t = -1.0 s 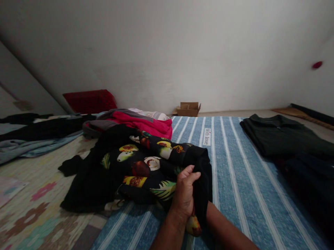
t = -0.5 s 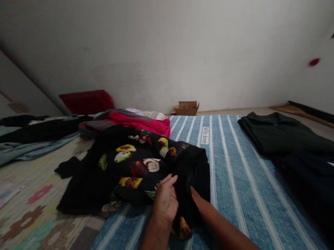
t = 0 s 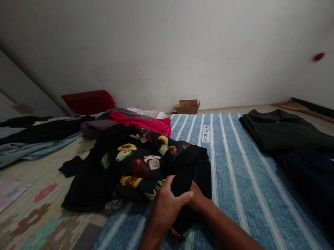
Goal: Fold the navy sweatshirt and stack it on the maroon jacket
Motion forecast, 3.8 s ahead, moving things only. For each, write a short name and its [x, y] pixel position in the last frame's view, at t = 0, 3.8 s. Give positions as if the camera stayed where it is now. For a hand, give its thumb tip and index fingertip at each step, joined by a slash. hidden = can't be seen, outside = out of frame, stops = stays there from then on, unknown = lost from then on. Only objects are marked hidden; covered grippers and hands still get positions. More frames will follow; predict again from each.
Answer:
left hand: [190, 192]/[182, 181] [181, 181]/[180, 175]
right hand: [173, 197]/[170, 188] [183, 182]/[182, 180]

